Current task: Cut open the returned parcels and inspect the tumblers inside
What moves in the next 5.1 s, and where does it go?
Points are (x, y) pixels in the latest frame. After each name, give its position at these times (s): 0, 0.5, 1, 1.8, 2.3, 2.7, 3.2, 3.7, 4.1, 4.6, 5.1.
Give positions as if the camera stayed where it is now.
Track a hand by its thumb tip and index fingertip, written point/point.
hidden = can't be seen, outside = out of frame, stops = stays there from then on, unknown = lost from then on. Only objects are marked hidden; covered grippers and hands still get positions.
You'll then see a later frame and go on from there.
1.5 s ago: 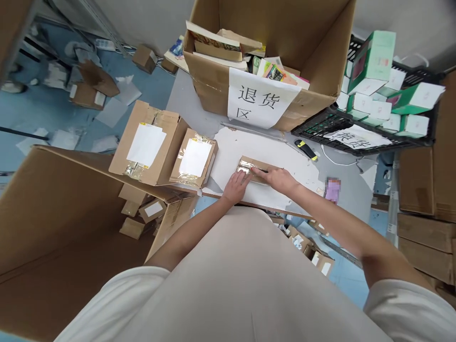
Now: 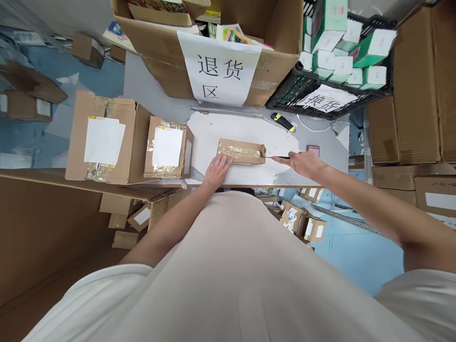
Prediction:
small taped cardboard parcel: (242, 152) (242, 152) (246, 152) (245, 142) (248, 143) (240, 151) (240, 151) (242, 145) (245, 143) (249, 145) (249, 146)
red and black utility knife: (284, 158) (293, 165) (273, 163) (272, 164) (265, 161) (259, 149) (259, 178) (275, 158) (281, 140) (277, 157) (275, 152)
left hand: (224, 170)/(233, 159) (231, 168)/(232, 157) (241, 165)/(235, 139) (241, 155)/(233, 132) (240, 147)/(233, 132) (229, 158)/(228, 156) (238, 129)/(235, 123) (222, 139)/(221, 133) (233, 156)/(219, 139) (243, 159)/(238, 134) (243, 158)/(238, 136)
right hand: (293, 163)/(272, 154) (299, 177)/(296, 159) (278, 173)/(276, 158) (273, 174)/(273, 161) (266, 159)/(262, 159) (259, 148)/(257, 149) (260, 173)/(255, 174) (277, 155)/(272, 155) (281, 139)/(276, 140) (276, 164)/(278, 150) (275, 159)/(276, 148)

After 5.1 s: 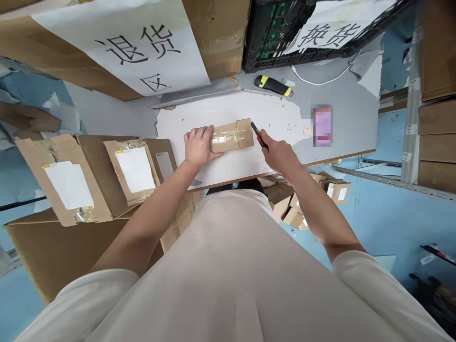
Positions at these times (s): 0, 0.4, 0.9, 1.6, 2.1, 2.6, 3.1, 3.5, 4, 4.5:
small taped cardboard parcel: (229, 137) (232, 139) (230, 138) (226, 139) (228, 148) (229, 148) (226, 141) (222, 141) (217, 141) (218, 139)
red and black utility knife: (261, 140) (262, 152) (260, 162) (260, 144) (259, 149) (259, 153) (260, 136) (250, 131) (220, 138) (214, 141)
left hand: (225, 153)/(213, 127) (226, 154)/(216, 128) (225, 154)/(216, 126) (208, 159)/(205, 150) (204, 160)/(204, 152) (215, 166)/(208, 151) (217, 158)/(203, 145) (220, 156)/(227, 152) stops
right hand: (262, 150)/(263, 132) (260, 162)/(263, 143) (261, 174)/(264, 157) (258, 146)/(259, 144) (257, 152)/(258, 148) (251, 162)/(256, 152) (251, 136)/(258, 138) (248, 140)/(246, 131) (237, 142)/(220, 134) (226, 148)/(214, 137)

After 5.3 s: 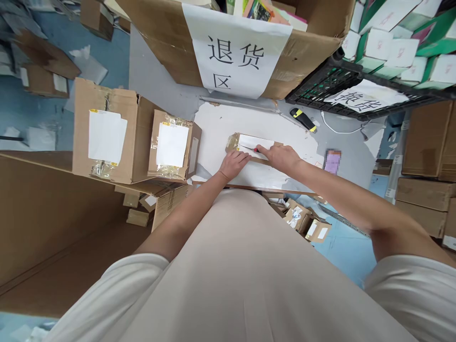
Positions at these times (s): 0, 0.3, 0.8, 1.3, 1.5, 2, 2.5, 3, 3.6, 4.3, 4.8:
small taped cardboard parcel: (253, 148) (256, 149) (258, 150) (264, 150) (264, 146) (264, 146) (264, 148) (265, 140) (259, 149) stops
red and black utility knife: (258, 150) (278, 156) (306, 168) (310, 170) (312, 164) (307, 157) (299, 163) (308, 176) (316, 175) (329, 142) (319, 154)
left hand: (248, 160)/(252, 158) (247, 159)/(252, 159) (246, 159)/(252, 159) (258, 164)/(264, 134) (259, 161)/(260, 131) (260, 160)/(261, 132) (261, 159)/(260, 135) (266, 154)/(253, 129) (255, 141)/(247, 122) (243, 158)/(228, 154) (267, 162)/(254, 138)
right hand: (271, 156)/(258, 147) (293, 163)/(277, 153) (317, 178)/(305, 163) (293, 181)/(297, 164) (296, 175)/(298, 159) (293, 173)/(295, 155) (290, 183)/(291, 163) (294, 176)/(302, 164) (286, 169)/(283, 168) (289, 143)/(282, 139) (292, 165)/(286, 149)

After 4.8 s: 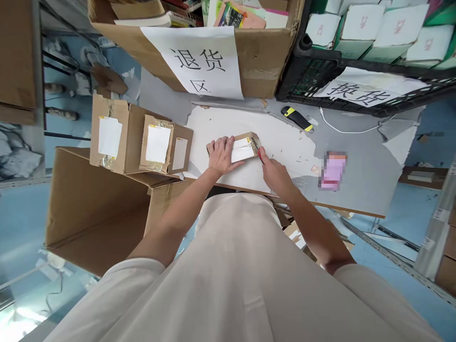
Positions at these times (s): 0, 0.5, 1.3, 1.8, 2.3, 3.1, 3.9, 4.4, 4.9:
red and black utility knife: (260, 154) (246, 151) (255, 174) (270, 162) (234, 183) stops
left hand: (244, 162)/(232, 137) (247, 164)/(233, 138) (245, 167)/(231, 135) (211, 169)/(223, 162) (212, 166)/(222, 161) (213, 167)/(224, 162) (216, 164)/(220, 132) (220, 161)/(221, 132) (223, 171)/(219, 133)
right hand: (266, 166)/(262, 149) (260, 169)/(259, 151) (271, 180)/(281, 159) (275, 168)/(286, 158) (222, 149)/(219, 138) (252, 137)/(254, 132) (244, 173)/(244, 173) (255, 159)/(252, 151) (258, 158)/(253, 145)

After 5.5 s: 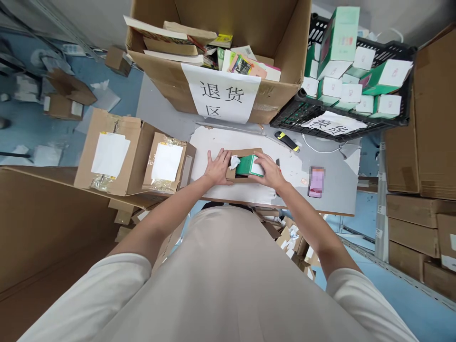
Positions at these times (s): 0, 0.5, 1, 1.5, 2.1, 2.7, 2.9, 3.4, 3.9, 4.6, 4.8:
small taped cardboard parcel: (243, 166) (240, 158) (241, 134) stops
green and white product box: (249, 165) (262, 154) (266, 176) (245, 177) (243, 178) (243, 178) (242, 177) (243, 181) (240, 177) stops
left hand: (233, 182)/(231, 151) (232, 171)/(229, 140) unknown
right hand: (249, 177)/(251, 163) (266, 172)/(267, 151) (290, 192)/(300, 178) (269, 185)/(267, 171) (255, 181)/(253, 179) (252, 183)/(251, 169) (251, 182)/(250, 169) (252, 183)/(249, 171) (238, 180)/(246, 166) (236, 183)/(244, 166) (240, 184)/(246, 161)

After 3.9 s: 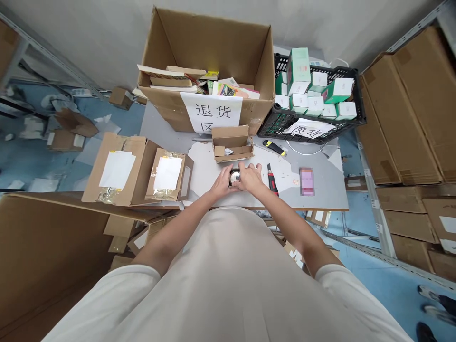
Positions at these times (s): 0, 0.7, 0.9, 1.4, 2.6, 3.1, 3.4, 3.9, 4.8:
cream tumbler with pale blue and steel lid: (235, 177) (234, 176) (235, 176) (252, 157) (253, 159) (252, 159) (264, 161) (268, 159) (263, 164)
left hand: (242, 190)/(234, 165) (242, 191)/(236, 170) (242, 190)/(235, 168) (219, 171)/(227, 154) (225, 164)/(231, 156) (224, 160)/(233, 155) (237, 173)/(247, 167) (246, 184)/(256, 174) (246, 186)/(250, 177)
right hand: (234, 182)/(239, 169) (232, 186)/(237, 171) (235, 183)/(238, 163) (270, 164)/(264, 141) (298, 154)/(272, 121) (301, 137)/(280, 115) (294, 140)/(278, 122) (304, 128)/(274, 115) (290, 134)/(279, 131)

